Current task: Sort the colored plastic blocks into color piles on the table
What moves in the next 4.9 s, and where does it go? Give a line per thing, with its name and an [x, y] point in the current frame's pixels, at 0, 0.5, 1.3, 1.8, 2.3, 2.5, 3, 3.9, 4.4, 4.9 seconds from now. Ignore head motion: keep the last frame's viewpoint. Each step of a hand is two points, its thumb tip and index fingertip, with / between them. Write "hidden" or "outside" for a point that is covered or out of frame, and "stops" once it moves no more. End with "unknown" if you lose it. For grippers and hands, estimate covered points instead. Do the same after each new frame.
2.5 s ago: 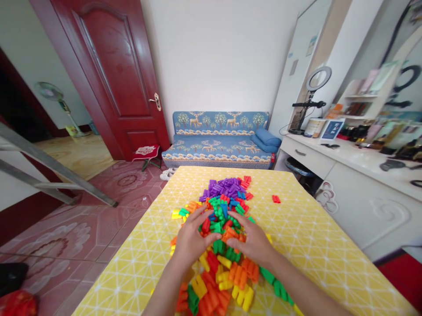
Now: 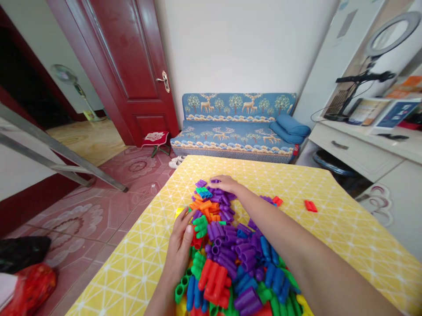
pile of colored plastic blocks: [234, 259] [238, 278] [239, 272] [240, 290] [225, 257] [227, 259] [245, 293] [242, 298] [236, 296] [230, 305]
left hand: [191, 225]/[196, 211] [190, 222]/[194, 209] [205, 227]/[202, 209] [194, 225]/[203, 217] [209, 198]/[205, 186] [219, 201]/[217, 185] [198, 291]/[201, 239] outside/[237, 251] [228, 283]/[229, 242] outside
right hand: [210, 186]/[210, 183] [219, 245]/[211, 228] [236, 205]/[232, 195] [257, 211]/[248, 214] [229, 203]/[221, 193] [228, 195]/[222, 191] [310, 288]/[286, 254] outside/[262, 271] [260, 288]/[257, 244] unknown

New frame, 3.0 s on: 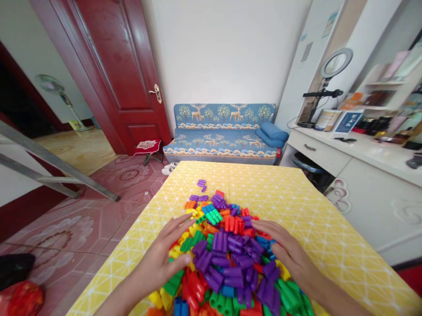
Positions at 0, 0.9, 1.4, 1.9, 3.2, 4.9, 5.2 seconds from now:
pile of colored plastic blocks: [226, 256] [224, 263] [220, 263] [218, 277] [208, 257] [188, 250] [189, 249]
left hand: [191, 259]/[193, 223] [227, 276]/[220, 230] [214, 255]/[214, 225] outside [176, 231]/[177, 215] [189, 232]/[188, 210] [189, 233]/[187, 211]
right hand: [270, 248]/[256, 229] [236, 284]/[239, 242] [239, 257]/[236, 226] unknown

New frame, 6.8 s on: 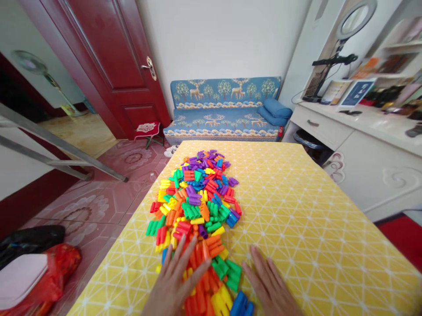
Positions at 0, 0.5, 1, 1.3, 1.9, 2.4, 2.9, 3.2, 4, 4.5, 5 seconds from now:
pile of colored plastic blocks: [198, 224] [194, 218] [201, 215] [215, 215] [228, 211] [221, 210] [228, 210] [226, 210] [229, 211] [229, 208] [233, 216]
left hand: [203, 307]/[209, 262] [167, 258]/[170, 222] [176, 185]/[179, 179] [204, 180]/[206, 175] [201, 162]/[203, 160] [196, 167]/[196, 168] [232, 174]/[234, 176] [192, 156]/[187, 154] [211, 168]/[216, 168] [218, 182]/[223, 182] [229, 158]/[226, 149]
right hand: [250, 305]/[243, 269] [206, 263]/[204, 229] [222, 184]/[220, 177] [234, 185]/[230, 178] [259, 177]/[247, 178] [231, 169]/[229, 163] [261, 172]/[249, 177] [256, 165]/[254, 168] [236, 174]/[230, 171] [246, 176]/[241, 168] [247, 175]/[244, 173]

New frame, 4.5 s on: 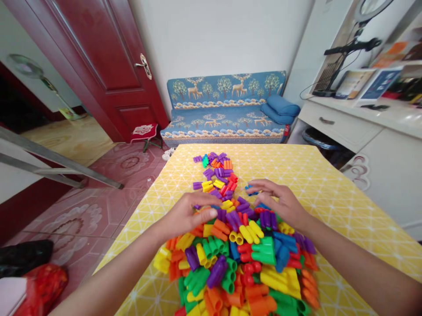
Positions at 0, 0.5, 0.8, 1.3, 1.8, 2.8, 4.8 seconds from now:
pile of colored plastic blocks: [236, 250] [240, 244] [240, 244] [237, 246] [237, 238] [245, 246] [233, 266]
left hand: [218, 212]/[226, 207] [232, 166]/[228, 155] [234, 173]/[231, 163] [238, 207]/[241, 206] [224, 164]/[219, 158] [240, 169]/[238, 161] outside
right hand: [257, 198]/[249, 185] [255, 190]/[251, 186] [256, 190]/[252, 186] [256, 191]/[252, 187] [256, 190]/[251, 186] [255, 191]/[251, 185] outside

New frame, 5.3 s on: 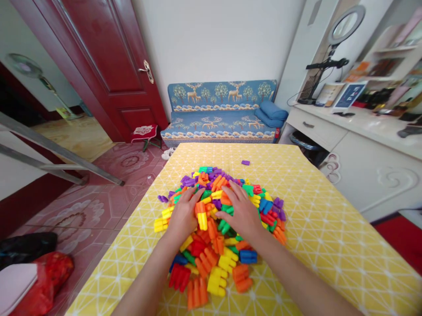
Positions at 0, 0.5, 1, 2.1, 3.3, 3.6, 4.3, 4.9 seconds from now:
pile of colored plastic blocks: [218, 226] [217, 227] [209, 234] [209, 231] [207, 235] [208, 237] [207, 239] [208, 240]
left hand: [203, 214]/[206, 191] [165, 201]/[159, 193] [171, 198]/[172, 195] [164, 191]/[171, 189] [173, 211]/[170, 206] stops
right hand: [219, 215]/[222, 188] [275, 197]/[271, 192] [244, 215]/[242, 196] [242, 174]/[236, 171] unknown

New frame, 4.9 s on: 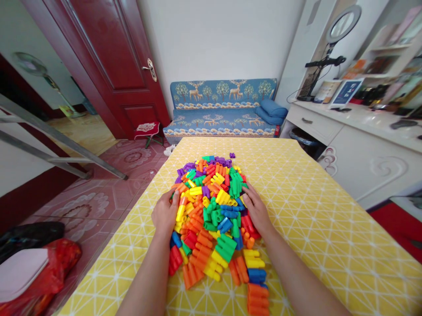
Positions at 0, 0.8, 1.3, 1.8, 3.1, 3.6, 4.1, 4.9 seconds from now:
pile of colored plastic blocks: [211, 217] [210, 219] [208, 216] [207, 217] [200, 208] [200, 208] [204, 215] [208, 220]
left hand: [178, 191]/[176, 189] [162, 189]/[165, 189] [174, 190]/[176, 187] [178, 193]/[176, 187] unknown
right hand: [243, 196]/[241, 188] [260, 186]/[258, 179] [239, 181]/[237, 171] [232, 276]/[250, 237] [225, 170]/[229, 164] [228, 156]/[229, 153] [226, 167]/[225, 165] [245, 297]/[246, 244]

